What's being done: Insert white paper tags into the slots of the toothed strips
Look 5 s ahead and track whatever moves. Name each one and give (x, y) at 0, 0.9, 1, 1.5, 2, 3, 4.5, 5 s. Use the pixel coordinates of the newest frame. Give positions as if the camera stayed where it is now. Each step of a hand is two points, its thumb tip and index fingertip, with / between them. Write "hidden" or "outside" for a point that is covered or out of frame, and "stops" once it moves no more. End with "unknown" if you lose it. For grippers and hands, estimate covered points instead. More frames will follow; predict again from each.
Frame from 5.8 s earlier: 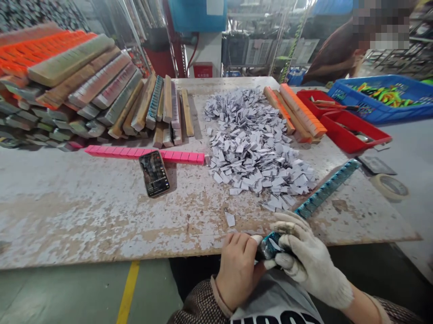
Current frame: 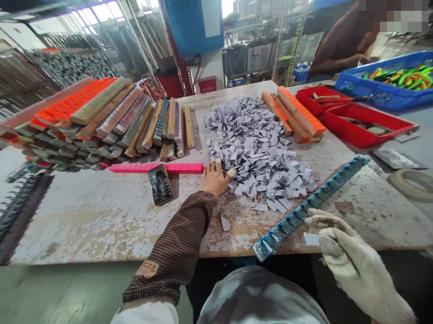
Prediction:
teal toothed strip: (315, 201) (317, 201) (317, 201) (316, 201) (314, 200) (315, 202) (302, 208) (296, 208)
white paper tag: hidden (283, 227) (283, 227) (282, 227) (279, 228) (271, 231) stops
white paper tag: hidden hidden hidden (238, 191) (265, 220) (310, 283) (285, 230) (283, 237)
left hand: (231, 172)/(220, 163) (240, 205)/(237, 192) (246, 205)/(243, 192) (238, 196)/(238, 195) (256, 223)/(256, 222) (312, 299)/(281, 301) (263, 256)/(260, 241) (265, 286)/(251, 258)

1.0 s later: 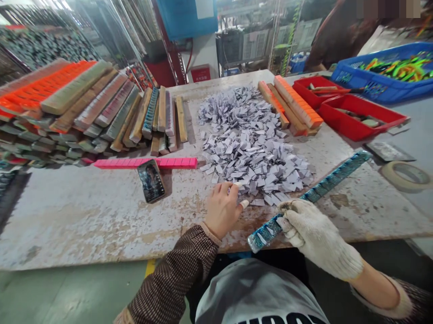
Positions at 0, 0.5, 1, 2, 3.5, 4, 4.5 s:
teal toothed strip: (314, 195) (313, 196) (312, 195) (314, 197) (299, 203) (293, 203) (298, 208)
white paper tag: (280, 222) (279, 222) (277, 224) (269, 230) stops
white paper tag: hidden (233, 186) (261, 216) (309, 281) (281, 224) (280, 232) (275, 232)
left hand: (242, 200)/(238, 187) (233, 192)/(234, 191) (253, 220)/(253, 218) (312, 299)/(279, 299) (259, 251)/(256, 237) (262, 283)/(248, 254) (232, 206)/(231, 198)

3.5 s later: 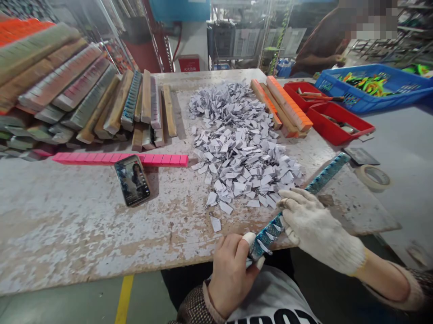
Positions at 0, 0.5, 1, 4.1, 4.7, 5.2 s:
teal toothed strip: (298, 205) (294, 207) (297, 211) (309, 211) stops
white paper tag: (278, 227) (278, 235) (276, 238) stops
white paper tag: hidden hidden hidden (264, 210) (287, 248) (300, 262)
left hand: (255, 255)/(253, 241) (264, 293)/(246, 261) (227, 209)/(225, 200) (259, 217)/(259, 212) (292, 256)/(259, 268) (297, 262)/(272, 278)
right hand: (286, 214)/(280, 215) (277, 233)/(281, 237) (301, 235)/(304, 244) (275, 207)/(269, 211) (300, 227)/(282, 212) (311, 240)/(290, 219)

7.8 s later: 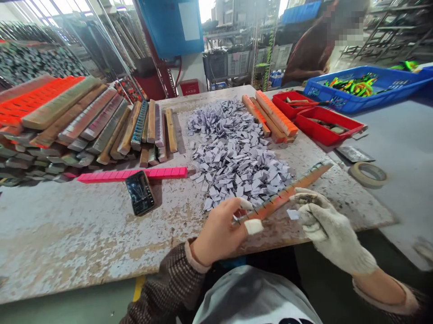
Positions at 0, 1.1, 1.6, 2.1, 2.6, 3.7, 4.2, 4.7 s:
teal toothed strip: (281, 200) (282, 221) (279, 221) (272, 223) stops
white paper tag: hidden (286, 216) (285, 217) (276, 224) hidden hidden hidden hidden
left hand: (261, 225)/(252, 214) (234, 268)/(245, 256) (237, 274)/(249, 265) (226, 252)/(226, 233) (264, 205)/(267, 207) (273, 240)/(253, 253) (283, 244)/(256, 257) (245, 216)/(241, 208)

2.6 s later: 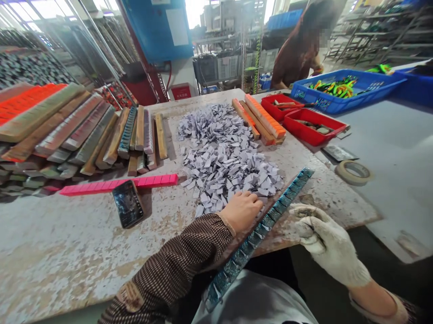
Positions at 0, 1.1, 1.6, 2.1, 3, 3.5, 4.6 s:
white paper tag: hidden hidden hidden hidden (257, 238) (285, 310) (280, 213)
left hand: (256, 210)/(259, 211) (263, 249)/(244, 263) (272, 253)/(246, 268) (237, 222)/(233, 215) (255, 237)/(250, 240) (281, 319)/outside (228, 265)/(229, 265)
right hand: (301, 225)/(298, 230) (274, 237)/(275, 245) unknown

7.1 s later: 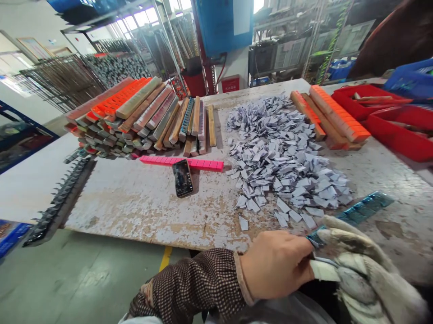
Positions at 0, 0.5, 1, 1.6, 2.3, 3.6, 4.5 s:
teal toothed strip: (315, 239) (309, 243) (299, 248) (299, 248) (300, 245) (312, 242) (312, 242)
white paper tag: (332, 264) (336, 253) (354, 227) (352, 226) (334, 226) hidden hidden
left hand: (330, 272)/(300, 269) (315, 286)/(294, 272) (254, 248)/(251, 245) (250, 213)/(250, 203) (246, 214)/(257, 211) (288, 214)/(292, 213) (320, 261)/(287, 264)

